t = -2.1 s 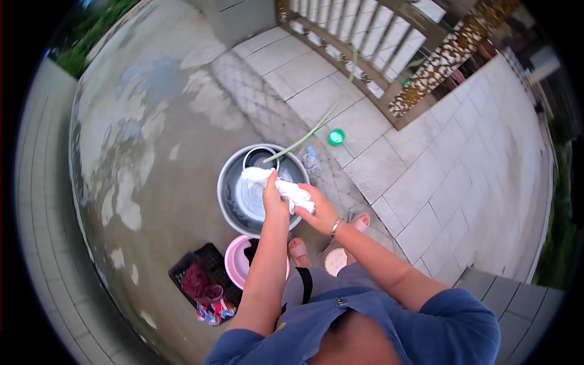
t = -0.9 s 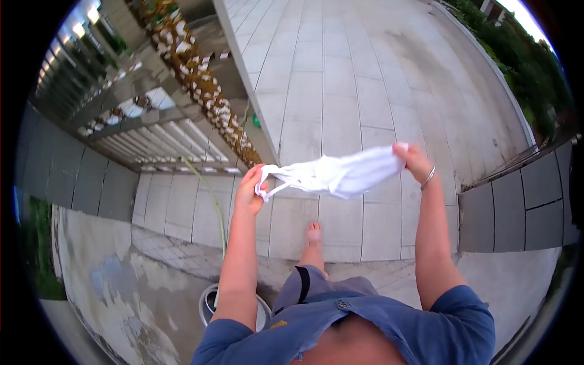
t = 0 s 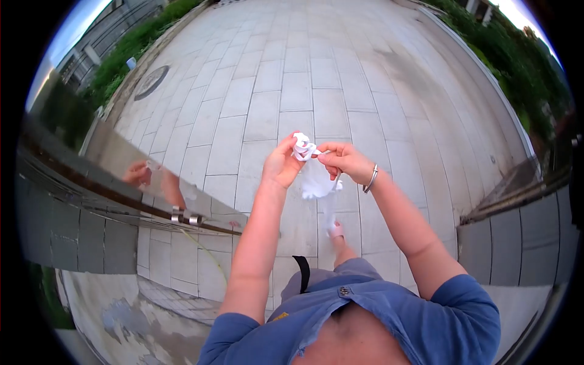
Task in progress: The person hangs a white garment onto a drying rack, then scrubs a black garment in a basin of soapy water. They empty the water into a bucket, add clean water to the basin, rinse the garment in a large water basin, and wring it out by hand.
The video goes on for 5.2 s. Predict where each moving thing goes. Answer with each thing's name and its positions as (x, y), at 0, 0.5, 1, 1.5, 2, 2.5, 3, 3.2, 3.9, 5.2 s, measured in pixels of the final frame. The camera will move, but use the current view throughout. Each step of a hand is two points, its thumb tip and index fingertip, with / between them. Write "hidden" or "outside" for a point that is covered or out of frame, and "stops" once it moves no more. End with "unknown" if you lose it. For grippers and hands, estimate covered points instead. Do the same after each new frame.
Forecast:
white camisole: (318, 179) (307, 87) (240, 68) (202, 63) (165, 75) (132, 87) (112, 99) (109, 109) (93, 126) (85, 142)
left hand: (293, 140)/(297, 133) (272, 94)/(274, 95) (237, 59)/(240, 59) (190, 62)/(191, 61) (160, 77)/(159, 77) (116, 94)/(120, 99) (98, 109)/(104, 107) (93, 121)/(98, 117) (83, 125)/(84, 132) (83, 164)/(86, 166)
right hand: (319, 157)/(313, 156) (307, 43)/(300, 51) (240, 61)/(231, 54) (194, 63)/(190, 61) (154, 74)/(155, 74) (125, 86)/(127, 87) (107, 99)/(109, 101) (101, 112)/(102, 114) (88, 128)/(87, 130) (71, 135)/(72, 139)

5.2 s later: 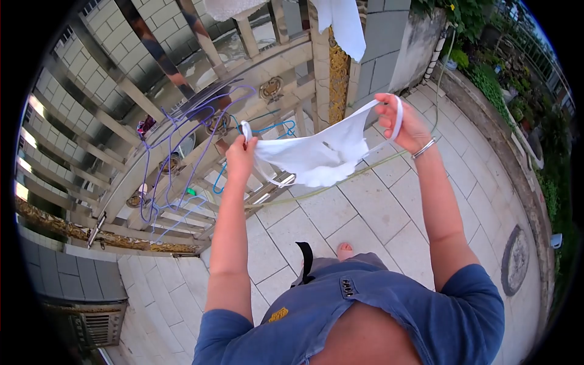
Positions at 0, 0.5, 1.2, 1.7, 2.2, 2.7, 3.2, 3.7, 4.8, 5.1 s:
white camisole: (321, 157) (342, 160) (322, 88) (271, 65) (281, 44) (266, 32) (306, 35) (285, 3) (283, 8) (301, 9)
left hand: (255, 139)/(251, 147) (253, 132)/(257, 141) (263, 75)/(281, 50) outside outside outside outside outside outside outside
right hand: (391, 98)/(377, 99) (393, 71)/(371, 84) (297, 13)/(278, 19) outside unknown

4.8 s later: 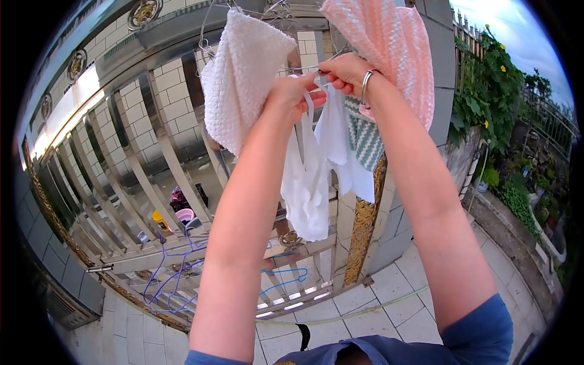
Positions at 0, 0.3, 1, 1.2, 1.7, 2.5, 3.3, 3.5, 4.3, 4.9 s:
white camisole: (306, 187) (323, 193) (291, 191) (294, 193) (313, 193) (302, 205) (296, 257) (299, 252) (295, 232) (287, 238)
metal clip drying hanger: (287, 32) (288, 33) (299, 44) (301, 49) (306, 48) (289, 58) (288, 20) (297, 19) (283, 28) (275, 46)
left hand: (311, 73)/(313, 80) (315, 70)/(314, 73) (292, 77)/(294, 79) (294, 75)/(298, 80) (291, 78)/(298, 83) (266, 78)/(278, 98) (236, 19)/(274, 30) (240, 8)/(276, 21) (229, 24)/(260, 36) (243, 3)/(264, 10)
right hand: (317, 67)/(325, 75) (312, 73)/(318, 80) (303, 67)/(302, 80) (300, 66)/(301, 77) (308, 65)/(311, 75) (304, 76)/(304, 84) outside outside/(298, 8) outside/(271, 8) outside

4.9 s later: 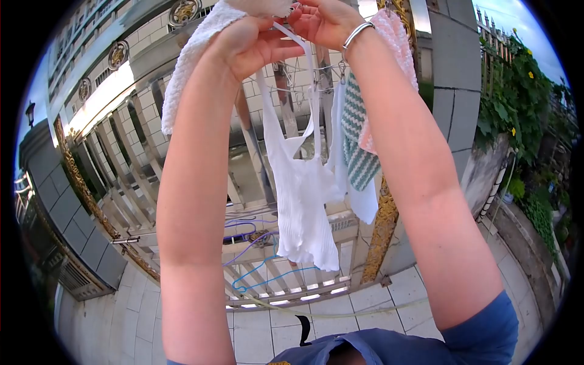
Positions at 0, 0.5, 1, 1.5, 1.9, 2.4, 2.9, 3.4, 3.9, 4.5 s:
white camisole: (304, 201) (314, 197) (310, 196) (323, 194) (325, 195) (321, 201) (315, 200) (321, 202) (314, 214) (328, 200)
left hand: (274, 13)/(292, 18) (285, 16)/(303, 26) (297, 13)/(308, 22) (274, 8)/(297, 23) outside/(303, 13) (324, 63)/(329, 64) (306, 203)/(306, 200) (296, 203)/(303, 206) (304, 209)/(311, 213) (289, 256)/(292, 258)
right hand: outside/(285, 1) (298, 6)/(304, 14) (293, 8)/(290, 15) (296, 4)/(293, 10) (298, 7)/(294, 11) (317, 44)/(310, 54) (339, 172)/(361, 161) (383, 207)/(380, 201) (332, 232)/(335, 224) (319, 264)/(323, 247)

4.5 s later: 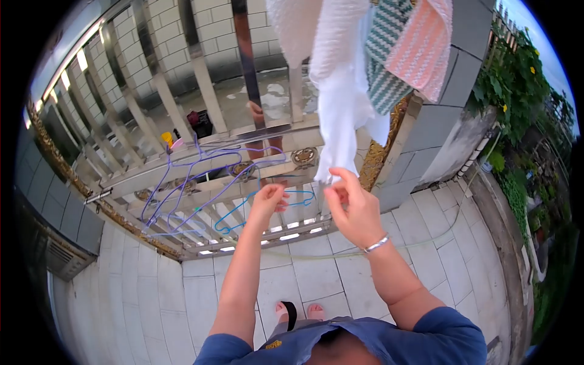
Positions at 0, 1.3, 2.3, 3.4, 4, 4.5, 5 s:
left hand: (282, 188)/(284, 191) (101, 304)/(102, 306) (70, 220)/(70, 218) (107, 142)/(108, 141) (131, 130)/(132, 130) (155, 128)/(156, 129) (177, 150)/(179, 150)
right hand: (330, 193)/(334, 173) (131, 286)/(136, 283) (90, 225)/(94, 224) (120, 164)/(122, 166) (142, 141)/(144, 143) (156, 139)/(156, 140) (182, 146)/(185, 148)

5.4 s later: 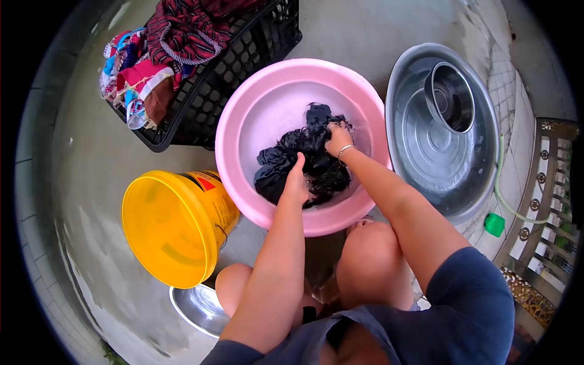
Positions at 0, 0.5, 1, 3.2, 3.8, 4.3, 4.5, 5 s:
black garment: (304, 160) (298, 159) (304, 162) (293, 148) (300, 149) (293, 132) (319, 163) (307, 142)
left hand: (297, 149)/(316, 159) (288, 148)/(301, 141) (327, 194)/(316, 198) (295, 152)/(289, 134) (285, 173)/(279, 155) (276, 145)/(284, 140) (276, 157)/(287, 140) (282, 166)/(274, 161)
right hand: (323, 142)/(328, 127) (301, 155)/(310, 148) (315, 176)/(307, 152) (307, 132)/(312, 125) (328, 150)/(326, 143) (301, 153)/(299, 131) (284, 200)/(294, 181) (338, 151)/(335, 136)

